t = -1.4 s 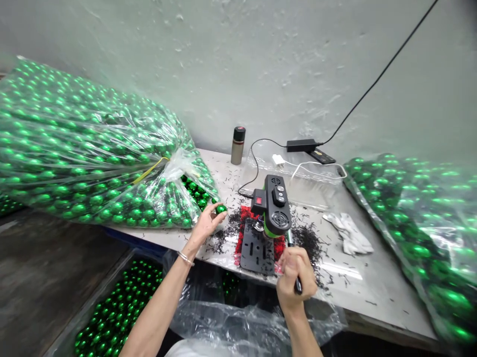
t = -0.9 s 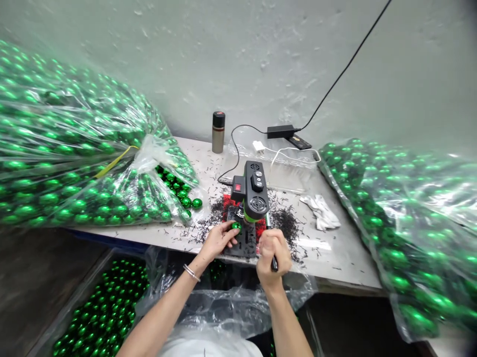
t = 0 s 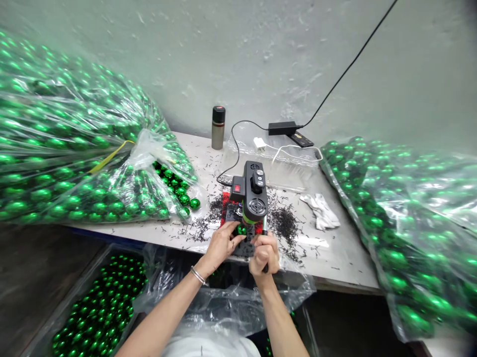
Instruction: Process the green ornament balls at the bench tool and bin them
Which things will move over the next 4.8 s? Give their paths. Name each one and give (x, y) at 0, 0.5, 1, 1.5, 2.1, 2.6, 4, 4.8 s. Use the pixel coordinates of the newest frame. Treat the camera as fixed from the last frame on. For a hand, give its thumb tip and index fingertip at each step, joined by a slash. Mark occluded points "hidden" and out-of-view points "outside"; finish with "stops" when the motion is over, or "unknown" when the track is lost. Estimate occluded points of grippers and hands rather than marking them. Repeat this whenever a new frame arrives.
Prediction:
drill press lever with black grip: (265, 261) (261, 260) (278, 256) (275, 257) (282, 255) (277, 260) stops
green ornament ball: (241, 230) (241, 230) (231, 255) hidden hidden hidden hidden hidden
green ornament ball: (195, 204) (195, 204) (195, 204) (197, 199) (234, 225) (241, 230) (231, 268) hidden
left hand: (242, 235)/(242, 224) (242, 233)/(242, 223) (225, 237)/(221, 219) (205, 201)/(203, 196) (239, 225)/(238, 219) (244, 234)/(241, 224) (228, 251)/(224, 230) (212, 211)/(215, 205)
right hand: (262, 251)/(253, 256) (258, 250)/(250, 255) (271, 233)/(264, 251) (268, 238)/(260, 254) (274, 232)/(266, 251) (269, 239)/(262, 256) stops

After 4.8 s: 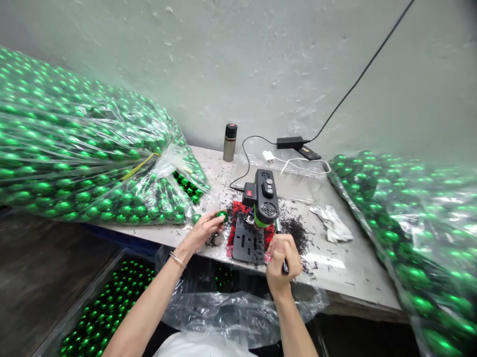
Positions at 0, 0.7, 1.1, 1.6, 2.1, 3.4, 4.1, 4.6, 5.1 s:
drill press lever with black grip: (285, 263) (282, 264) (276, 266) (275, 266) (283, 265) (286, 261) (284, 261) (283, 263) (280, 266)
green ornament ball: (222, 216) (250, 237) (251, 238) (252, 239) (252, 237) hidden hidden hidden hidden
green ornament ball: hidden hidden hidden hidden hidden (213, 206) (248, 237) stops
left hand: (225, 217)/(226, 212) (252, 241)/(251, 231) (254, 242)/(251, 232) (253, 241)/(251, 231) (253, 239)/(252, 230) (214, 203)/(216, 203) (250, 240)/(248, 230) (250, 241)/(249, 232) (254, 241)/(251, 232)
right hand: (278, 243)/(270, 259) (277, 245)/(269, 259) (272, 254)/(264, 262) (271, 257)/(263, 262) (280, 247)/(269, 255) (279, 241)/(271, 256) (278, 242)/(271, 259) (278, 243)/(269, 258) (275, 248)/(267, 260)

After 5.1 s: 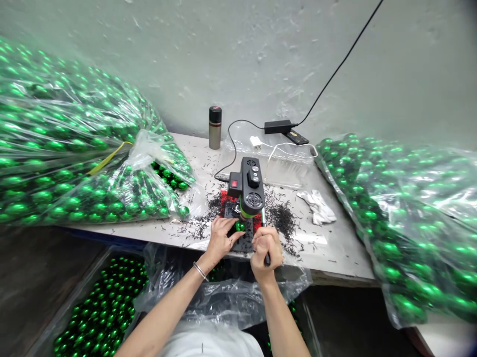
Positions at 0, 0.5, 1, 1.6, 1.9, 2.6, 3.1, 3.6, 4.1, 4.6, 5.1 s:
drill press lever with black grip: (267, 255) (263, 255) (261, 256) (275, 247) (274, 249) (271, 248) (270, 252) (266, 255) (263, 255) (275, 251) (272, 250)
green ornament ball: hidden hidden hidden hidden hidden (224, 223) (237, 226) (240, 227) (241, 227) (240, 229) hidden
left hand: (242, 230)/(240, 221) (242, 231)/(240, 221) (243, 230)/(241, 220) (195, 205)/(196, 195) (186, 190)/(189, 185) (227, 222)/(226, 218) (240, 229)/(239, 221) (244, 229)/(240, 221) (244, 229)/(240, 221) (242, 233)/(240, 222) (191, 194)/(193, 188)
right hand: (262, 238)/(255, 250) (259, 246)/(251, 251) (260, 242)/(252, 251) (267, 227)/(262, 246) (267, 230)/(261, 247) (266, 231)/(258, 249) (265, 233)/(258, 250) (260, 239)/(254, 251) (258, 245)/(251, 251) (268, 232)/(261, 247) (265, 233)/(260, 250)

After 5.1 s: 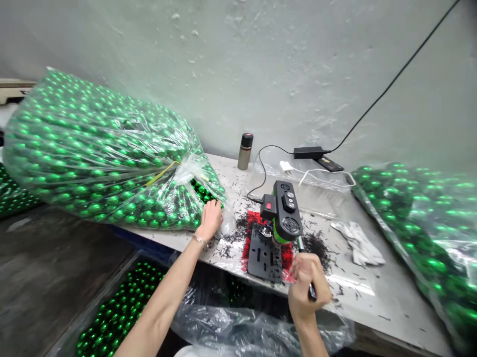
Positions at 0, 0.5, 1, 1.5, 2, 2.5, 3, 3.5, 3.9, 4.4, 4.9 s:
drill press lever with black grip: (310, 286) (308, 286) (307, 286) (307, 286) (306, 287) (306, 288) (298, 289) (303, 290) (315, 286) (310, 285) (308, 286)
green ornament ball: hidden (217, 212) (247, 243) (253, 241) (264, 249) (268, 253) (268, 253) (268, 254) (257, 296) hidden hidden
green ornament ball: hidden hidden hidden hidden hidden hidden hidden hidden hidden (219, 203) (245, 241)
left hand: (220, 211)/(223, 205) (229, 212)/(227, 206) (248, 238)/(251, 230) (254, 239)/(254, 230) (267, 254)/(265, 244) (273, 258)/(270, 247) (273, 259)/(269, 247) (273, 258)/(270, 246) (258, 275)/(254, 250) (221, 206)/(219, 201) (248, 239)/(247, 236)
right hand: (302, 264)/(296, 282) (301, 265)/(292, 281) (300, 264)/(292, 281) (301, 265)/(293, 282) (300, 266)/(291, 281) (299, 267)/(289, 279) (295, 278)/(284, 282) (299, 271)/(290, 281) (306, 261)/(298, 280) (301, 264)/(293, 281) (301, 265)/(291, 280)

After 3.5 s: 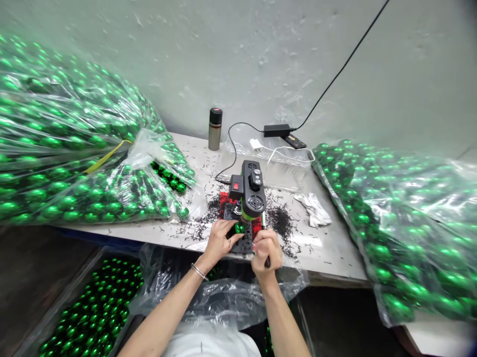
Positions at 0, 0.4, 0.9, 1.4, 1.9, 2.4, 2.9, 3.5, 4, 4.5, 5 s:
drill press lever with black grip: (267, 256) (276, 251) (272, 251) (270, 252) (270, 253) (267, 255) (263, 255) (278, 248) (273, 250) stops
green ornament ball: (239, 229) (229, 268) hidden hidden hidden hidden hidden hidden hidden hidden hidden
green ornament ball: hidden hidden (188, 186) (217, 220) (236, 227) (239, 228) (240, 227) (239, 229) hidden hidden hidden
green ornament ball: hidden hidden hidden hidden hidden hidden hidden hidden hidden (192, 186) (225, 228)
left hand: (243, 232)/(241, 221) (230, 249)/(226, 228) (190, 189)/(188, 184) (219, 219)/(218, 216) (238, 231)/(238, 221) (243, 232)/(241, 222) (242, 232)/(240, 222) (243, 233)/(240, 223) (194, 199)/(198, 194) (198, 187)/(199, 184) (229, 226)/(228, 223)
right hand: (264, 240)/(256, 250) (269, 231)/(262, 248) (266, 234)/(259, 250) (266, 235)/(257, 249) (265, 236)/(257, 250) (262, 239)/(255, 250) (259, 246)/(252, 252) (271, 230)/(262, 245) (266, 232)/(259, 247) stops

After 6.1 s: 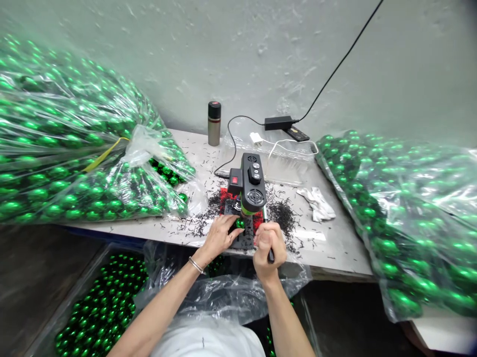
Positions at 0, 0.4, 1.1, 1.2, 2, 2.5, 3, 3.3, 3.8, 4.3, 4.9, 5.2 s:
drill press lever with black grip: (270, 251) (264, 253) (272, 251) (282, 242) (274, 247) (271, 248) (270, 249) (270, 250) (264, 253) (263, 252) (276, 248) (273, 248)
green ornament ball: hidden hidden hidden hidden hidden (216, 220) (236, 225) (239, 226) (239, 223) (239, 224) (232, 245) (218, 234)
left hand: (241, 229)/(240, 218) (242, 230)/(239, 219) (242, 228)/(241, 218) (240, 230)/(239, 220) (197, 195)/(194, 190) (219, 217)/(220, 208) (239, 227)/(239, 217) (243, 228)/(241, 217) (244, 229)/(240, 219) (244, 228)/(240, 219) (229, 251)/(232, 233) (181, 193)/(188, 183)
right hand: (263, 233)/(256, 246) (260, 242)/(252, 248) (267, 234)/(259, 247) (272, 223)/(264, 239) (267, 228)/(260, 245) (266, 230)/(258, 246) (264, 231)/(257, 247) (264, 232)/(258, 246) (260, 242)/(252, 248) (258, 242)/(251, 249) (269, 227)/(262, 244) (265, 229)/(259, 245)

